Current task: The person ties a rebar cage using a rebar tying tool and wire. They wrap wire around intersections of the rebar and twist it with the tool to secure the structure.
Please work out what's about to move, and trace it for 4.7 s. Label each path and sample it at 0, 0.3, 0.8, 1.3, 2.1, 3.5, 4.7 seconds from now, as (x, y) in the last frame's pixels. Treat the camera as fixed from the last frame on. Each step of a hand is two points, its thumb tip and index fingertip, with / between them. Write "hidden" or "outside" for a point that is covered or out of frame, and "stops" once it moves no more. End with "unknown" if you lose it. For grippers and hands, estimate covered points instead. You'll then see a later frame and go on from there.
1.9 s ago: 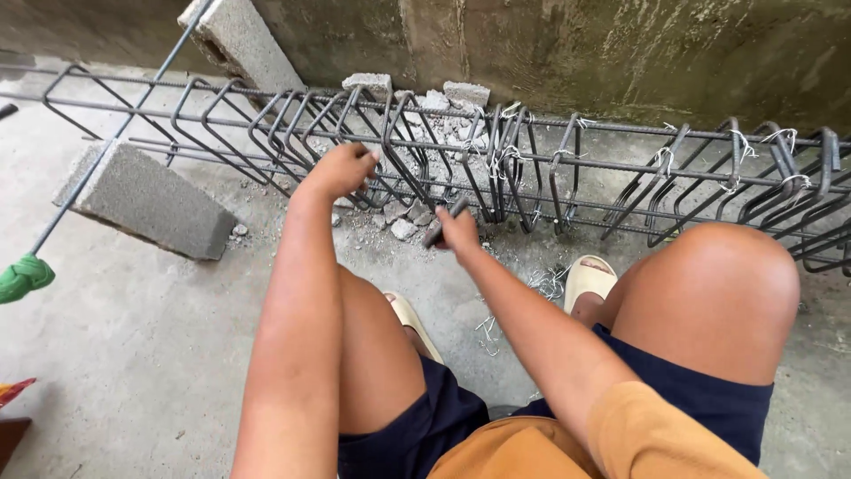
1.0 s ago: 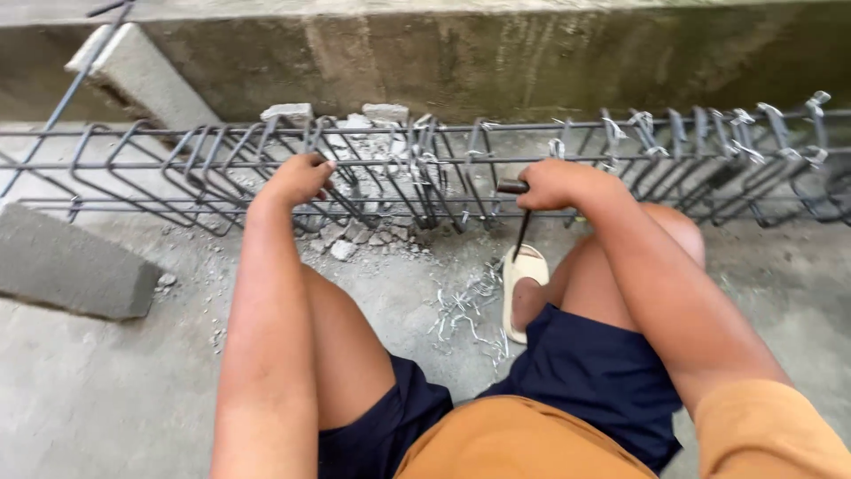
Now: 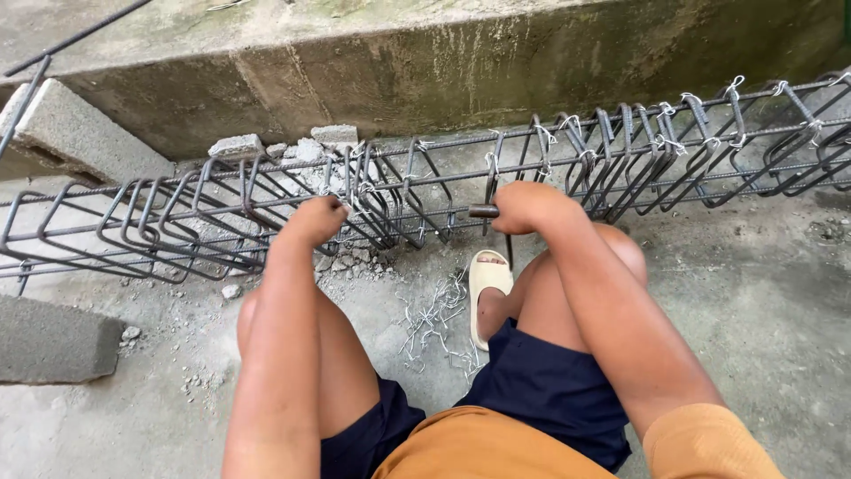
T-handled metal rebar tying tool: (505, 226) (488, 226) (508, 203) (528, 221) (547, 234) (527, 264) (529, 243)
rectangular rebar stirrup with wire ties: (290, 185) (306, 174) (333, 155) stops
left hand: (344, 209)/(341, 212) (386, 195)/(381, 184) (407, 189)/(406, 173) (431, 205)/(419, 170) (414, 150)/(400, 167) (383, 172)/(381, 174) (383, 168)/(367, 175)
right hand: (496, 227)/(514, 224) (489, 228)/(498, 225) (524, 209)/(522, 198) (550, 227)/(542, 218) (576, 240)/(564, 227) (554, 272)/(543, 264) (553, 253)/(544, 243)

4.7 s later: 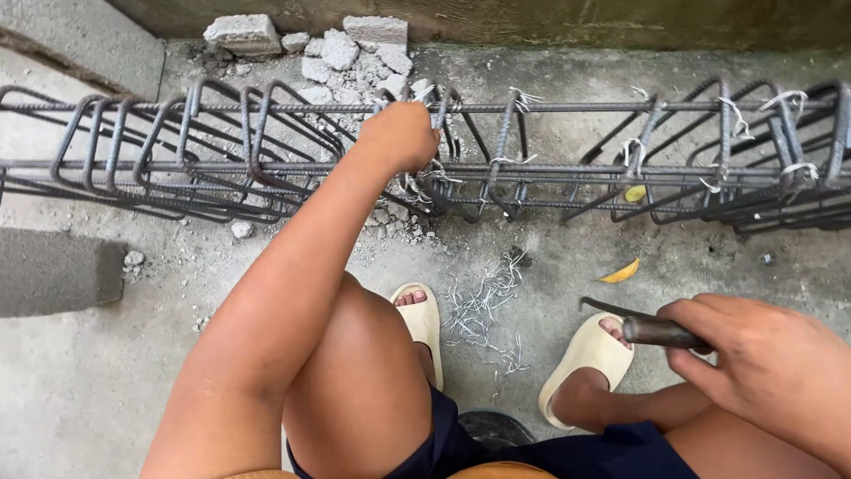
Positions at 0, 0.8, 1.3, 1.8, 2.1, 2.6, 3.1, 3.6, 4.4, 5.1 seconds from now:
T-handled metal rebar tying tool: (645, 323) (484, 150) (424, 127) (423, 151) (446, 128) (445, 96) (476, 167) (427, 241) (481, 222) (413, 221)
rectangular rebar stirrup with wire ties: (364, 149) (364, 149) (364, 149) (364, 149) (364, 149) (364, 149) (364, 149) (383, 150) stops
left hand: (435, 136)/(410, 141) (435, 138)/(415, 134) (412, 120)/(414, 122) (411, 110)/(413, 111) (400, 117)/(404, 127) (461, 58)/(492, 136) (452, 189)/(419, 201) (394, 171)/(387, 201) (391, 183)/(378, 202) (387, 177)/(370, 191)
right hand: (684, 355)/(671, 333) (538, 152)/(516, 141) (465, 120)/(477, 120) (458, 151)/(469, 141) (486, 126)/(489, 121) outside/(625, 8) (485, 211)/(483, 234) (462, 278)/(452, 264) (516, 250)/(510, 248) (450, 245)/(443, 243)

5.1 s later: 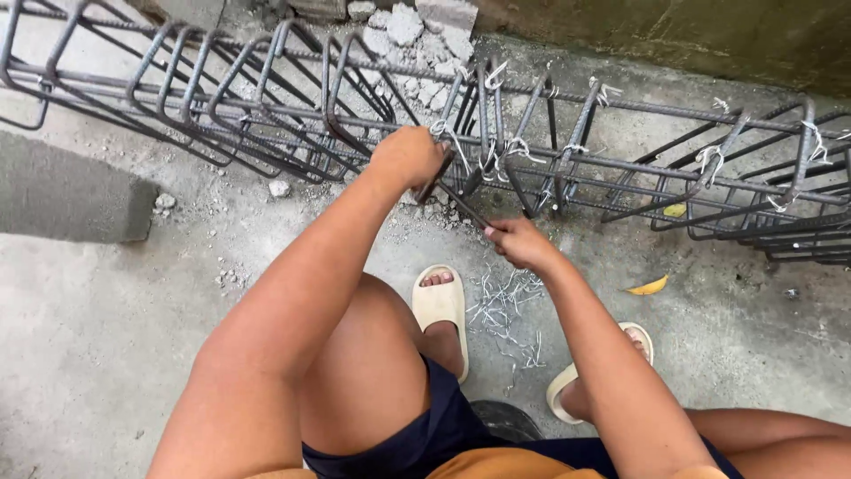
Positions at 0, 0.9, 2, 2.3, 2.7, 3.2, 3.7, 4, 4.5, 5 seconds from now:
T-handled metal rebar tying tool: (455, 200) (529, 224) (505, 116) (520, 131) (522, 129) (513, 85) (520, 139) (528, 156) (572, 337) (569, 387)
rectangular rebar stirrup with wire ties: (447, 122) (449, 114) (405, 67) (405, 67) (405, 67) (405, 67) (423, 109) (423, 107) (411, 137) (411, 137)
left hand: (442, 150)/(420, 162) (452, 105)/(433, 111) (325, 35)/(331, 65) (327, 31)/(331, 59) (340, 25)/(343, 57) (396, 99)/(382, 109) (430, 100)/(416, 110) (430, 94)/(417, 104) (374, 131)/(362, 140) (525, 389)/(536, 339)
right hand: (489, 228)/(480, 226) (602, 274)/(593, 255) (560, 149)/(586, 165) (591, 154)/(624, 158) (584, 151)/(620, 153) (564, 137)/(574, 162) (547, 209)/(536, 227) (553, 218)/(545, 243) (590, 357)/(565, 369) (586, 389)/(594, 422)

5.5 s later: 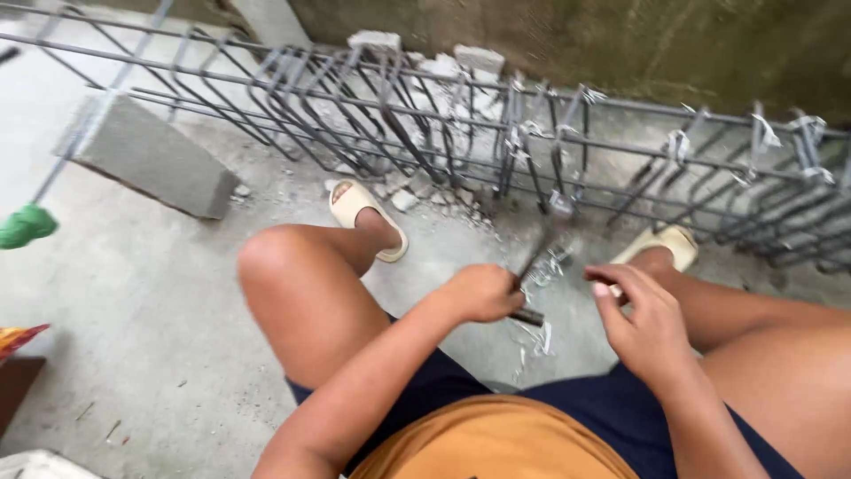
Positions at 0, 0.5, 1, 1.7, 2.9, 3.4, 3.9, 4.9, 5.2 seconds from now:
T-handled metal rebar tying tool: (532, 266) (580, 261) (607, 277) (609, 231) hidden hidden hidden (615, 185) (595, 207)
left hand: (523, 299)/(502, 299) (556, 267)/(546, 257) (497, 287)/(493, 285) (518, 197)/(508, 199) (574, 230)/(589, 204) (555, 247)/(556, 250) (567, 263)/(554, 275) (603, 269)/(585, 287) (517, 297)/(503, 300)
right hand: (603, 286)/(586, 275) (646, 279)/(652, 273) (674, 276)/(674, 280) (682, 258)/(675, 256) unknown

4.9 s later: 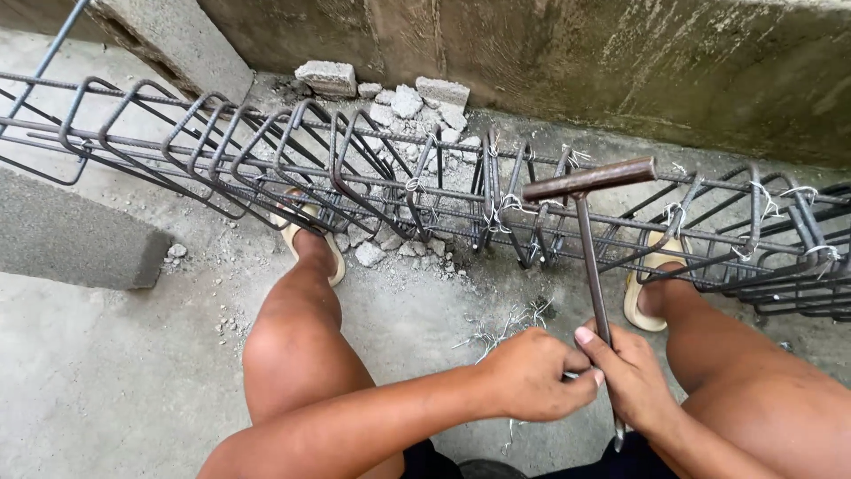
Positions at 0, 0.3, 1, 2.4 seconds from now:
T-handled metal rebar tying tool: (589, 253) (569, 276) (511, 337) (499, 351)
left hand: (586, 382)/(566, 399) (491, 390)/(475, 392) (430, 317)/(420, 318) (403, 275)/(409, 255)
right hand: (587, 338)/(585, 359) (600, 354)/(604, 361) (523, 382)/(534, 387) (452, 327)/(457, 335)

